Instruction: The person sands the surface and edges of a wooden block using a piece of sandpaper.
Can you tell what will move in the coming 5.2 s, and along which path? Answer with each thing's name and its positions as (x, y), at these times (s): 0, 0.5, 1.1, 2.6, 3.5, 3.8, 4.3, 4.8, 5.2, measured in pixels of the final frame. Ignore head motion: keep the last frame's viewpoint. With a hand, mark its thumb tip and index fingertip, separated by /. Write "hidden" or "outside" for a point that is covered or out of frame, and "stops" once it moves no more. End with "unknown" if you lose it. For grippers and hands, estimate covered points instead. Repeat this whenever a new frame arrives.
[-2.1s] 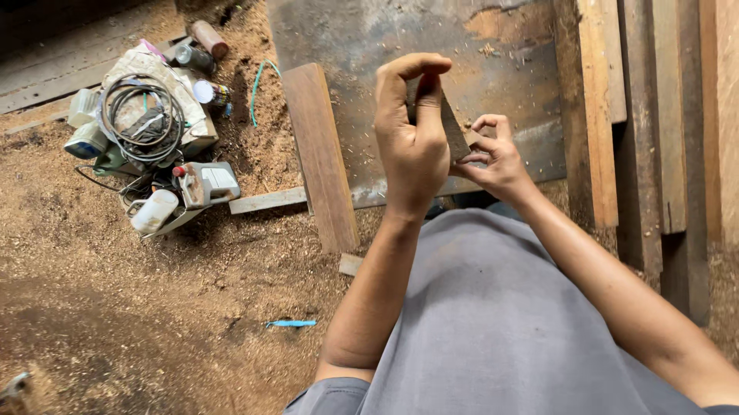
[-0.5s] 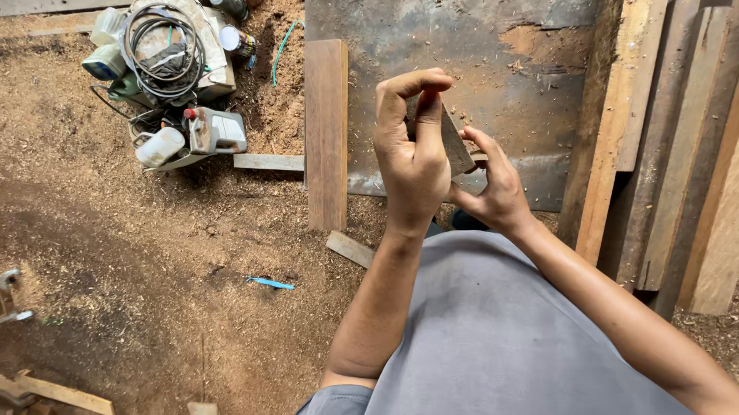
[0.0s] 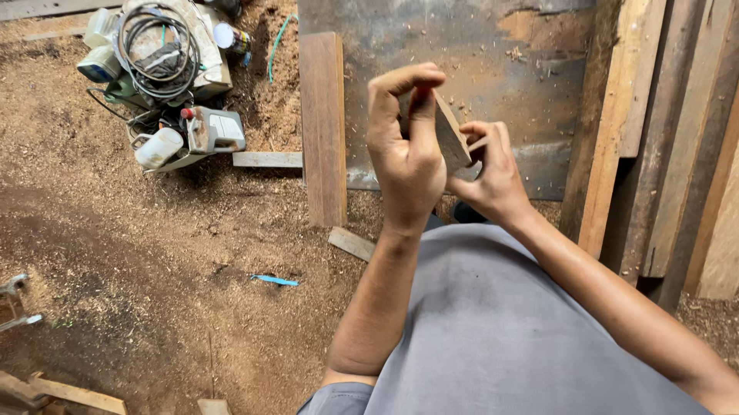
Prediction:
wooden block: (450, 136) (447, 135) (425, 143) (422, 131) (406, 148) (420, 180) (432, 167) (434, 183) (422, 180)
dark piece of sandpaper: (475, 151) (472, 151) (458, 150) (453, 141) (435, 144) (435, 137) (439, 173) (439, 147) (435, 147)
left hand: (422, 91)/(435, 86) (416, 96)/(426, 91) (387, 111)/(399, 100) (390, 101)/(397, 97) (373, 116)/(376, 107) (396, 160)/(400, 149) (404, 154)/(406, 130) (409, 159)/(412, 140) (425, 164)/(398, 128)
right hand: (448, 176)/(467, 132) (454, 179)/(465, 110) (455, 179)/(446, 111) (456, 174)/(435, 92) (440, 172)/(420, 92) (448, 175)/(431, 121) (459, 191)/(451, 178) (449, 163)/(446, 158) (445, 167)/(444, 165)

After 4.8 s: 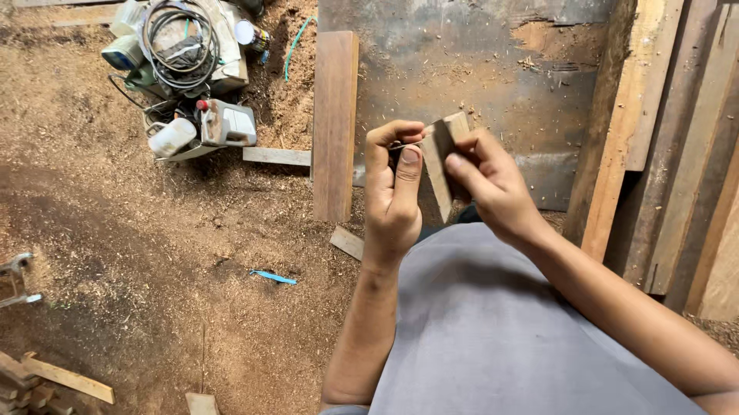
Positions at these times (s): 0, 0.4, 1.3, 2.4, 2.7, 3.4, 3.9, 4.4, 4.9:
wooden block: (436, 171) (425, 167) (477, 116) (456, 156) (439, 151) (466, 159) (494, 131) (476, 164) (467, 172)
dark piece of sandpaper: (443, 141) (440, 144) (525, 109) (531, 176) (516, 179) (480, 147) (461, 168) (481, 133) (472, 155)
left hand: (414, 146)/(417, 128) (429, 150)/(404, 115) (494, 146)/(451, 81) (416, 172)/(402, 163) (446, 170)/(398, 149) (460, 147)/(441, 121) (444, 146)/(450, 132) (438, 154)/(447, 142) (432, 153)/(444, 142)
right hand: (453, 157)/(450, 152) (448, 163)/(448, 161) (489, 141)/(481, 83) (544, 147)/(525, 151) (508, 173)/(503, 172) (483, 154)/(468, 134) (472, 186)/(466, 168) (479, 143)/(473, 134) (486, 181)/(477, 171)

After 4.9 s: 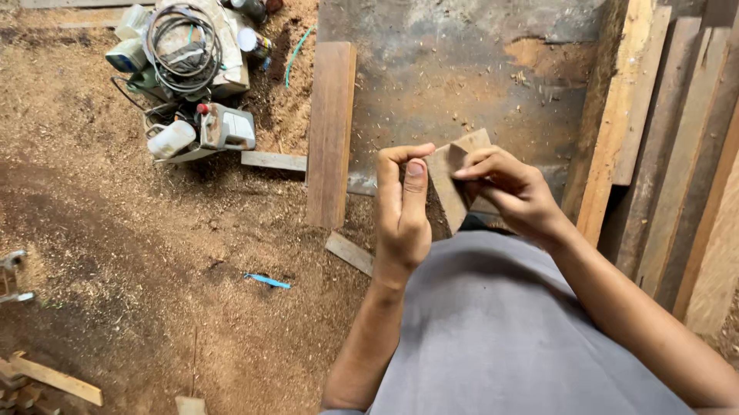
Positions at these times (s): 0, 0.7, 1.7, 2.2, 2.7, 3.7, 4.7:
wooden block: (448, 182) (452, 199) (451, 195) (447, 197) (444, 202) (459, 184) (461, 169)
dark piece of sandpaper: (460, 164) (472, 166) (475, 160) (469, 157) (467, 160) (473, 166) (472, 167)
left hand: (414, 163)/(426, 152) (419, 185)/(434, 179) (420, 181)/(425, 174) (410, 184)/(416, 177) (408, 189)/(414, 183) (423, 159)/(438, 149) (418, 147)/(434, 142)
right hand: (474, 189)/(464, 179) (479, 175)/(469, 137) (478, 168)/(468, 142) (472, 165)/(463, 140) (470, 168)/(462, 144) (475, 176)/(477, 153) (474, 172)/(475, 162)

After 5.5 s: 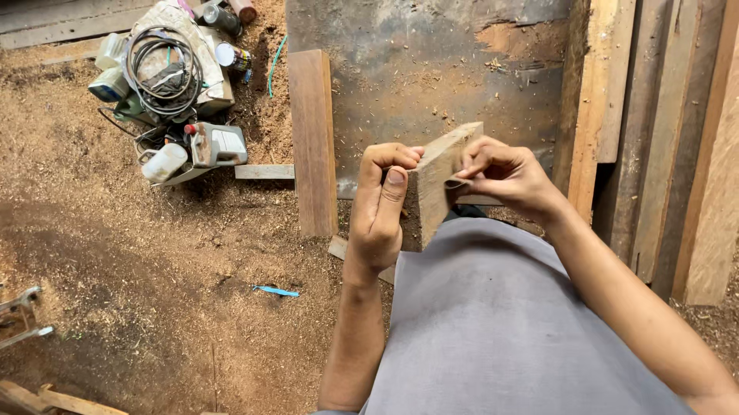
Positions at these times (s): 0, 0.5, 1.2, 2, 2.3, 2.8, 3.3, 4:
wooden block: (439, 179) (436, 182) (438, 178) (425, 175) (432, 176) (426, 176) (419, 173) (416, 167)
dark piece of sandpaper: (456, 187) (461, 183) (443, 218) (438, 209) (470, 171) (457, 183) (453, 186) (452, 175)
left hand: (399, 167)/(413, 161) (398, 164)/(412, 161) (400, 168)/(413, 164) (377, 162)/(390, 156) (376, 160)/(391, 151) (372, 158)/(389, 148) (359, 155)/(377, 146) (355, 151)/(370, 142)
right hand: (466, 184)/(466, 175) (465, 187)/(468, 180) (459, 221)/(462, 214) (458, 213)/(458, 203) (474, 176)/(473, 169) (461, 189)/(460, 180) (458, 192)/(459, 186) (464, 180)/(466, 167)

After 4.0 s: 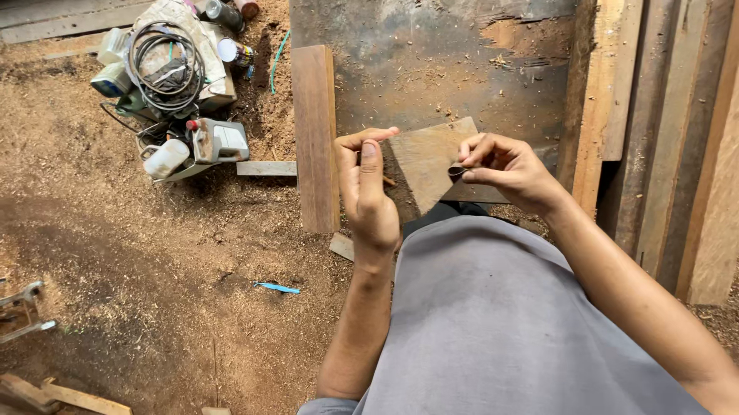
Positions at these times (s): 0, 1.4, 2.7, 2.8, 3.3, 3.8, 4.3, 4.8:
wooden block: (426, 161) (435, 167) (450, 189) (454, 182) (465, 190) (469, 169) (481, 175) (450, 161)
dark piece of sandpaper: (457, 173) (450, 184) (470, 167) (487, 154) (512, 213) (466, 209) (479, 109) (425, 189)
left hand: (366, 144)/(382, 136) (388, 157)/(402, 148) (416, 167)/(441, 140) (443, 231)/(449, 118) (518, 231)/(441, 127) (514, 237)/(448, 124) (522, 235)/(444, 115) (476, 241)/(440, 133)
right hand: (469, 179)/(472, 166) (464, 192)/(460, 178) (486, 179)/(486, 159) (493, 169)/(490, 140) (492, 247)/(497, 178) (457, 230)/(460, 215) (481, 131)/(502, 127) (426, 214)/(435, 211)

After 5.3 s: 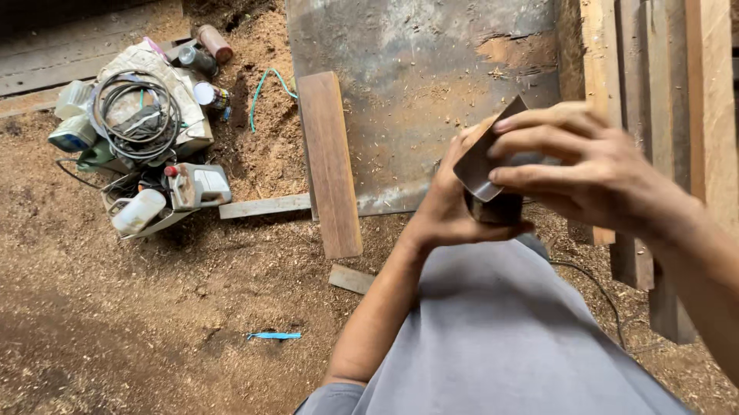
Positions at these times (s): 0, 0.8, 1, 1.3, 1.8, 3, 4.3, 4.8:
wooden block: (494, 205) (510, 151) (472, 188) (476, 197) (471, 194) (466, 185) (478, 196) (476, 195)
dark piece of sandpaper: (487, 156) (476, 199) (486, 179) (503, 168) (508, 174) (501, 192) (503, 184) (498, 205)
left hand: (526, 232)/(498, 125) (496, 229)/(493, 121) (493, 228)/(495, 123) (493, 227)/(497, 130) (499, 217)/(491, 130) (502, 210)/(501, 149) (510, 206)/(495, 145) (519, 217)/(501, 145)
right hand: (505, 200)/(492, 193) (490, 229)/(482, 224) (490, 221)/(483, 214) (509, 210)/(502, 211) (526, 210)/(533, 193) (511, 215)/(492, 172) (501, 192)/(494, 166) (470, 234)/(482, 191)

